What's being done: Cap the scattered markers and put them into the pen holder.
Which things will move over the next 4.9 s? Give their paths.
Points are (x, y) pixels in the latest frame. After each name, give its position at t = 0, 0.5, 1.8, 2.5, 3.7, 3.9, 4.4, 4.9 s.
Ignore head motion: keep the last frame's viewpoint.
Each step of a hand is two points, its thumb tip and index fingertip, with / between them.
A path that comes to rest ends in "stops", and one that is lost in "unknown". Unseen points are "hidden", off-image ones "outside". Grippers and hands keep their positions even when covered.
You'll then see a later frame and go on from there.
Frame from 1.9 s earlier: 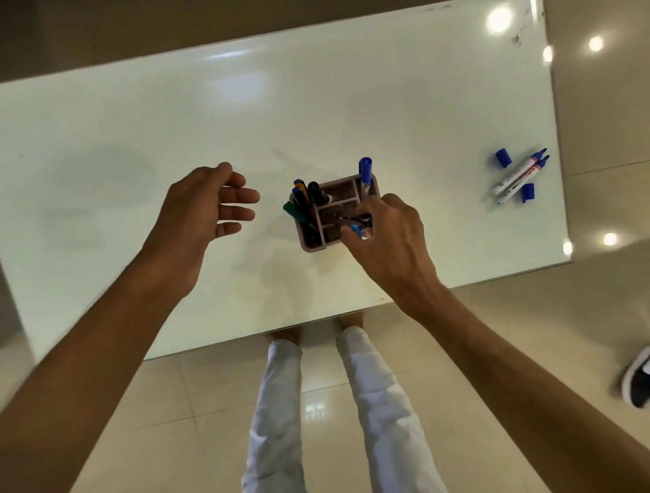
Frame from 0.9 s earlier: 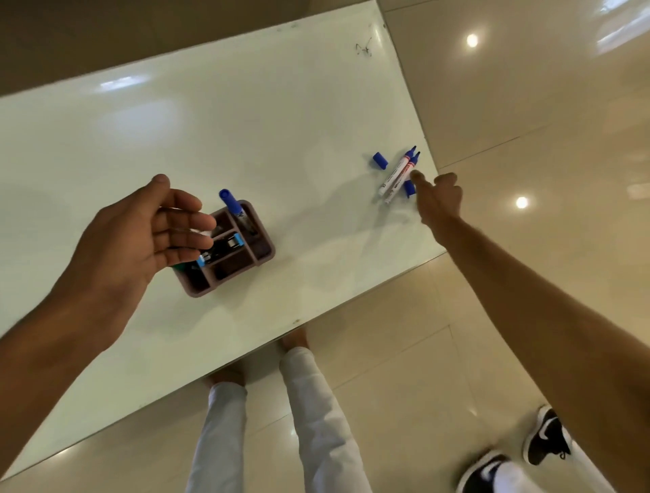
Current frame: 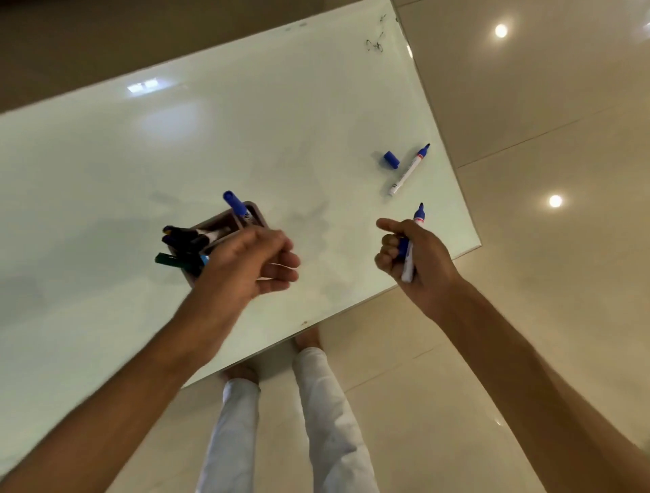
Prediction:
white marker with blue tip: (412, 244) (349, 261) (264, 324) (288, 289) (255, 225) (248, 227) stops
white marker with blue tip: (409, 170) (409, 170) (409, 170) (459, 219) (427, 173) (397, 150) (327, 212) (300, 229)
blue marker cap: (402, 248) (311, 255) (214, 280) (246, 269) (253, 209) stops
blue marker cap: (391, 160) (391, 160) (391, 160) (391, 160) (391, 160) (387, 154) (286, 229) (220, 222)
left hand: (279, 235)/(290, 247) (307, 274)/(295, 237) (172, 275)/(199, 275) (232, 260)/(226, 264) (243, 209)/(232, 197) (213, 194)/(209, 194) (268, 228)/(276, 214) (191, 214)/(206, 211)
right hand: (397, 228)/(377, 229) (325, 237)/(298, 234) (237, 339)/(233, 288) (475, 207)/(482, 212) (395, 169)/(419, 160) (384, 158)/(396, 150) (277, 234)/(294, 232) (281, 244)/(265, 235)

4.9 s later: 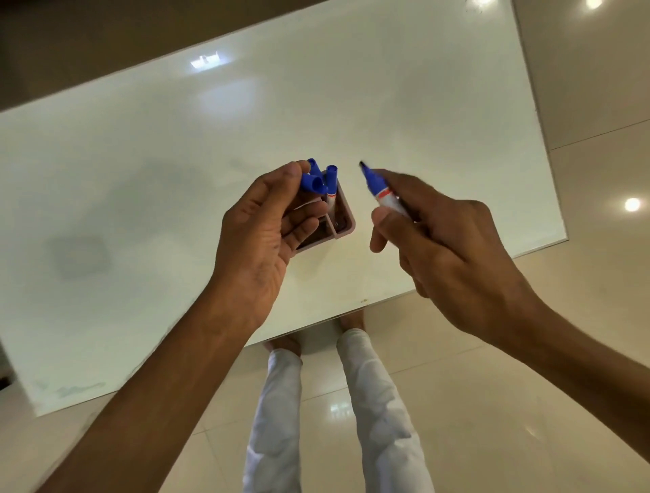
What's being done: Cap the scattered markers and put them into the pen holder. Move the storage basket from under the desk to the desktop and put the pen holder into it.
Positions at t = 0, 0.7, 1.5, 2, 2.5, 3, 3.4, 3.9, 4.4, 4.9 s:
white marker with blue tip: (388, 199) (369, 259) (385, 179) (335, 204) (335, 204) hidden hidden hidden hidden hidden
blue marker cap: (313, 184) (328, 243) (420, 164) (332, 190) (332, 190) hidden hidden hidden hidden hidden
gray perforated storage basket: hidden hidden hidden hidden hidden (204, 327) (204, 327) (204, 285) (233, 390) outside
left hand: (290, 173)/(301, 172) (312, 228)/(317, 232) (225, 213)/(260, 223) (167, 248)/(208, 257) (157, 349)/(197, 354) (211, 461)/(237, 458) (192, 395)/(209, 381) (174, 322)/(162, 317) (206, 431)/(195, 421) outside
right hand: (385, 208)/(364, 200) (341, 251)/(339, 233) (394, 171)/(403, 170) (361, 201)/(357, 177) (352, 297)/(345, 299) (302, 416)/(297, 419) (276, 322)/(279, 306) (252, 247)/(255, 235) (293, 349)/(291, 351) (276, 480)/(270, 470)

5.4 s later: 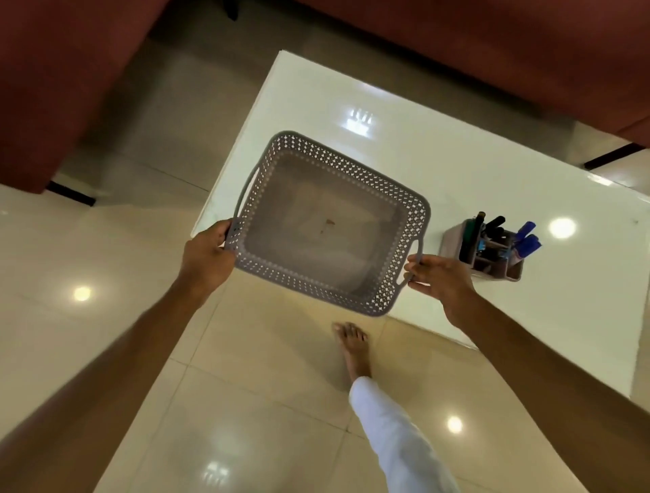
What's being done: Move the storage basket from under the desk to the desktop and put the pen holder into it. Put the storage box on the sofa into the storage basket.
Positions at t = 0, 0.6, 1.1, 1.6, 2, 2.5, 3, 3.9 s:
brown compartment pen holder: (485, 250) (485, 250) (485, 250) (490, 234) (494, 178) (346, 202) (321, 215) (319, 207)
gray perforated storage basket: (327, 224) (366, 200) (364, 201) (366, 207) stops
left hand: (239, 247)/(247, 221) (298, 216)/(291, 208) (285, 219)/(285, 202) (288, 229)/(281, 216) (283, 223)/(281, 221) (284, 219)/(282, 219) (278, 223)/(279, 220) unknown
right hand: (413, 267)/(410, 261) (458, 230)/(449, 225) (526, 267)/(522, 268) (522, 252)/(512, 238) (528, 184)/(519, 174) (375, 189)/(367, 176) (350, 190)/(343, 178) unknown

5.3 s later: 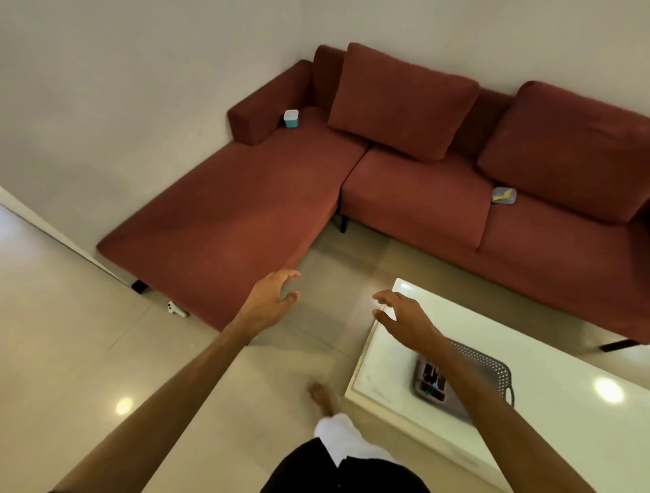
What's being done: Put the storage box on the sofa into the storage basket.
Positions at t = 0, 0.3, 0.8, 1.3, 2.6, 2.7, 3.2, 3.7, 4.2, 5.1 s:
teal box with white lid: (291, 118) (291, 118) (291, 118) (291, 118) (291, 113) (291, 114) (287, 114) (289, 112) (291, 101) (357, 153)
left hand: (294, 295)/(295, 275) (280, 262)/(282, 247) (278, 191)/(279, 182) (269, 148)/(270, 142) (262, 113)/(259, 105) (263, 114)/(259, 105) (263, 114)/(259, 104) (264, 114)/(259, 105) (285, 97)/(287, 104) (351, 159)/(347, 168)
right hand: (376, 313)/(377, 300) (354, 278)/(355, 266) (336, 193)/(337, 190) (320, 141)/(320, 143) (292, 114)/(302, 120) (290, 113)/(300, 121) (288, 121)/(290, 123) (296, 119)/(297, 121) (300, 111)/(303, 111) (369, 163)/(370, 172)

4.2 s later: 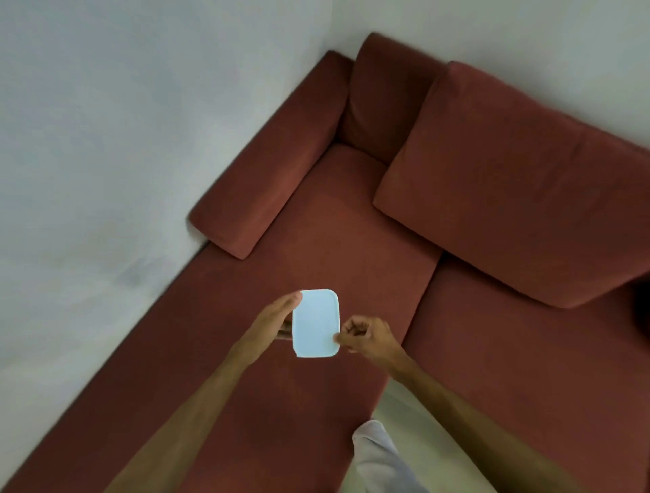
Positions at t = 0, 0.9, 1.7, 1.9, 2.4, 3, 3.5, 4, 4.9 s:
teal box with white lid: (316, 323) outside outside outside outside outside stops
left hand: (300, 295)/(306, 294) outside outside outside outside outside outside outside (602, 413)/(612, 396)
right hand: (337, 339)/(344, 342) outside outside outside outside outside outside outside outside

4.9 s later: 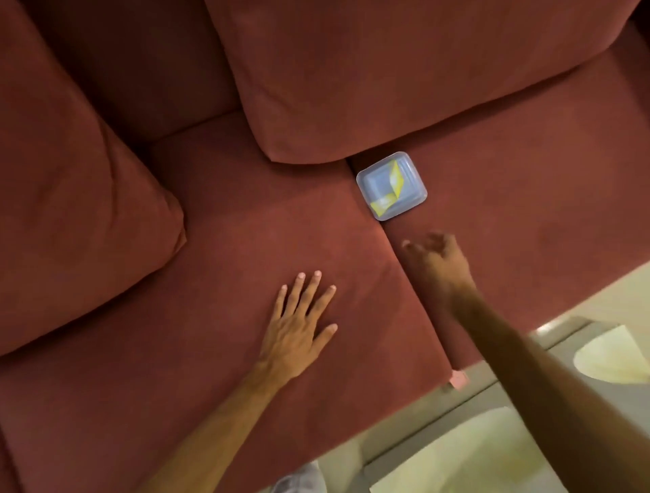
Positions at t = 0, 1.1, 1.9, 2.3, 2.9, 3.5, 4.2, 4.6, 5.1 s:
clear square box with blue-gray lid: (391, 186) outside outside outside outside outside stops
small pink box: (458, 379) (458, 379) (458, 379) (458, 379) (458, 379) (458, 379) (453, 380) (463, 418) outside
left hand: (333, 326)/(329, 287) outside outside outside outside (498, 461)/(489, 454) (441, 382)/(448, 368) (461, 436)/(459, 405) outside
right hand: (404, 235)/(424, 231) outside outside outside outside outside (528, 445)/(523, 429) outside/(552, 491) outside

